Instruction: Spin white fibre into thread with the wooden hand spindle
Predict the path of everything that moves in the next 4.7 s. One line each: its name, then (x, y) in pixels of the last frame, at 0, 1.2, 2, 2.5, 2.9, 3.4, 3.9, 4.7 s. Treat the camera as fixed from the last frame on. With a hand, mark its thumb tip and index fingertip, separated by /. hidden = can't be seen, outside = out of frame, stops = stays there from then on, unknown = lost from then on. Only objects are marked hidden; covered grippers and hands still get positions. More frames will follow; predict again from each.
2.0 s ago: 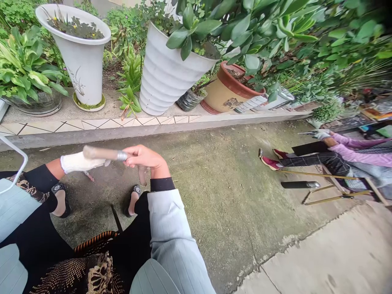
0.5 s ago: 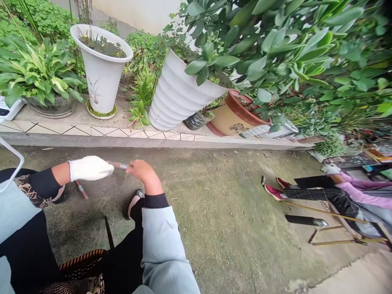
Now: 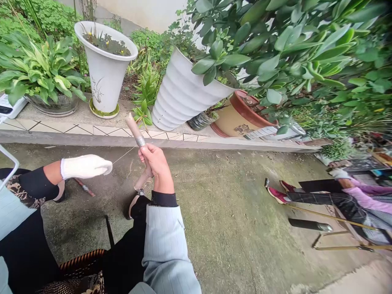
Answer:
wooden stick wound with thread: (140, 142) (124, 160) (132, 153) (106, 184) (135, 152) (134, 155) (131, 157) (141, 151)
thin reddish spindle rod: hidden (81, 188) (86, 188) (94, 195) (86, 192) (84, 192) (86, 191) (88, 190)
right hand: (141, 147)/(141, 152) (127, 168)/(129, 168) (134, 161)/(135, 162) (117, 188)/(117, 186) (137, 160)/(139, 161) (133, 166)/(131, 167) (134, 163)/(136, 165) (142, 158)/(143, 159)

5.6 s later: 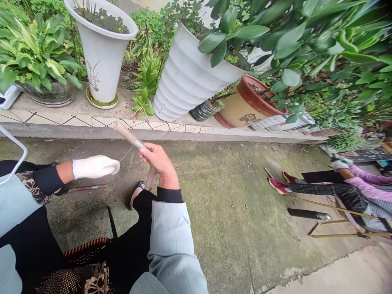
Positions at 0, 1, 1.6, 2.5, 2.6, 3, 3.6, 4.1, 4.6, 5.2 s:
wooden stick wound with thread: (138, 145) (125, 158) (131, 158) (117, 178) (139, 151) (129, 159) (143, 143) (125, 159) (134, 147) (114, 184)
thin reddish spindle rod: (88, 188) (87, 189) (93, 195) (94, 198) (98, 193) (100, 192) (105, 193) (105, 192) (106, 193) (108, 199)
left hand: (116, 167)/(112, 172) (115, 169)/(113, 173) (116, 165)/(113, 168) (112, 156)/(112, 160) (113, 158)/(114, 161) (116, 170)/(111, 174) (116, 170)/(112, 175) (112, 168)/(108, 172) (116, 165)/(113, 170) (114, 168)/(109, 172)
right hand: (135, 152)/(133, 153) (127, 167)/(124, 162) (131, 164)/(126, 160) (124, 184)/(121, 181) (135, 158)/(132, 156) (130, 164)/(134, 165) (142, 146)/(143, 149) (128, 165)/(132, 165) (132, 150)/(132, 152) (118, 190)/(122, 188)

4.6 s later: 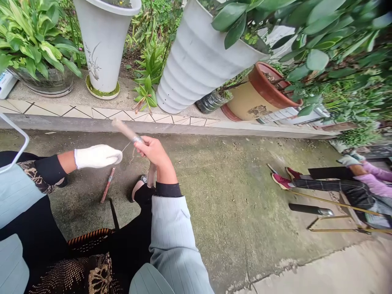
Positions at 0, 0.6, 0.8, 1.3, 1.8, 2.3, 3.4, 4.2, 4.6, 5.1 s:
wooden stick wound with thread: (137, 140) (116, 177) (137, 143) (126, 163) (152, 132) (123, 169) (123, 169) (129, 164) (135, 148) (126, 171)
thin reddish spindle rod: (108, 185) (110, 191) (112, 183) (110, 185) (109, 180) (118, 178) (118, 177) (119, 176) (118, 173) (120, 168)
left hand: (118, 158)/(115, 163) (115, 161)/(111, 165) (116, 155)/(113, 159) (117, 167)/(111, 170) (121, 158)/(120, 159) (114, 152)/(112, 151) (117, 159)/(114, 160) (117, 157)/(113, 160) (120, 150)/(117, 155) (118, 153)/(113, 157)
right hand: (134, 142)/(134, 145) (119, 183)/(123, 181) (136, 147)/(134, 150) (126, 168)/(131, 166) (153, 131)/(147, 137) (127, 174)/(129, 174) (127, 172)/(130, 171) (133, 167)/(136, 167) (134, 154)/(130, 153) (131, 175)/(134, 175)

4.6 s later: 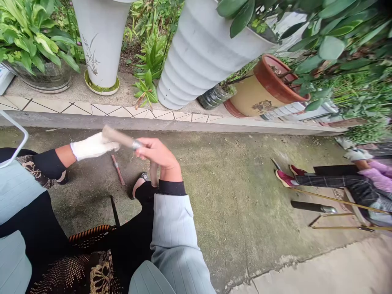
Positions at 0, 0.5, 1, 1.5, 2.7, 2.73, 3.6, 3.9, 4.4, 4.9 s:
wooden stick wound with thread: (135, 145) (126, 168) (132, 147) (127, 157) (137, 134) (141, 131) (135, 137) (123, 139) (136, 134) (114, 169)
thin reddish spindle rod: (118, 170) (120, 165) (122, 166) (125, 166) (115, 157) (115, 157) (122, 153) (120, 150) (119, 144) (113, 139)
left hand: (119, 147)/(116, 152) (117, 150)/(113, 154) (118, 150)/(114, 155) (115, 157)/(110, 160) (110, 142)/(108, 148) (111, 144)/(108, 149) (114, 154)/(111, 159) (113, 160)/(107, 164) (113, 149)/(110, 156) (110, 153)/(102, 156)
right hand: (133, 151)/(130, 150) (131, 172)/(133, 172) (133, 156)/(130, 152) (130, 162)/(133, 162) (135, 139)/(128, 137) (136, 136)/(130, 134) (136, 144)/(133, 143) (127, 144)/(128, 149) (139, 138)/(132, 139) (125, 172)/(125, 172)

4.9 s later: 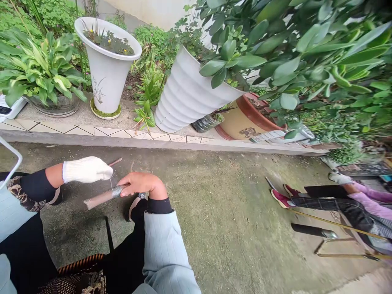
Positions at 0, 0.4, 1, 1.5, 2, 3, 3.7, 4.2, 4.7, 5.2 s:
wooden stick wound with thread: (113, 193) (135, 156) (122, 178) (126, 161) (124, 178) (134, 156) (124, 177) (126, 165) (148, 152) (125, 165)
thin reddish spindle rod: (114, 163) (110, 162) (113, 158) (102, 158) (98, 158) (90, 158) hidden hidden (93, 184) (97, 186)
left hand: (110, 176)/(102, 179) (114, 181)/(108, 186) (110, 170)/(104, 176) (113, 179)/(106, 184) (114, 169)/(109, 175) (115, 175)/(111, 180) (115, 172)/(111, 177) (114, 183)/(110, 188) (118, 166)/(116, 173) (114, 174)/(110, 179)
right hand: (124, 197)/(123, 196) (136, 160)/(136, 162) (124, 186)/(120, 182) (129, 167)/(131, 169) (127, 184)/(122, 180) (135, 161)/(134, 159) (126, 184)/(122, 179) (130, 171)/(131, 172) (145, 156)/(140, 157) (128, 171)/(129, 171)

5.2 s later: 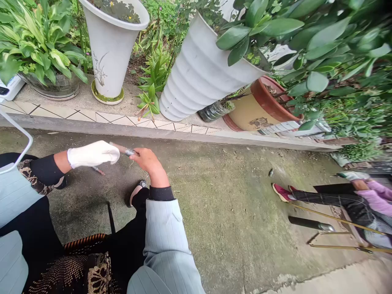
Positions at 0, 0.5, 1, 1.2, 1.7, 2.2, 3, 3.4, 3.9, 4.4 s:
wooden stick wound with thread: (127, 152) (142, 148) (114, 170) (120, 168) (119, 166) (143, 146) (138, 150) (119, 168) (140, 155) (122, 157)
thin reddish spindle rod: (98, 170) (91, 180) (75, 190) (75, 191) (81, 193) (83, 190) (85, 191) (86, 192) (87, 195) (90, 197)
left hand: (116, 159)/(111, 164) (108, 163)/(110, 165) (99, 166)/(98, 165) (104, 158)/(107, 159) (108, 175)/(103, 178) (112, 174)/(109, 177) (111, 175)/(109, 178) (109, 173)/(104, 176) (113, 169)/(111, 172) (111, 179)/(105, 183)
right hand: (130, 158)/(131, 157) (141, 150)/(137, 154) (116, 177)/(117, 176) (120, 177)/(115, 169) (120, 171)/(123, 171) (143, 150)/(140, 151) (139, 153)/(138, 155) (122, 174)/(124, 172) (138, 160)/(134, 158) (124, 164)/(125, 163)

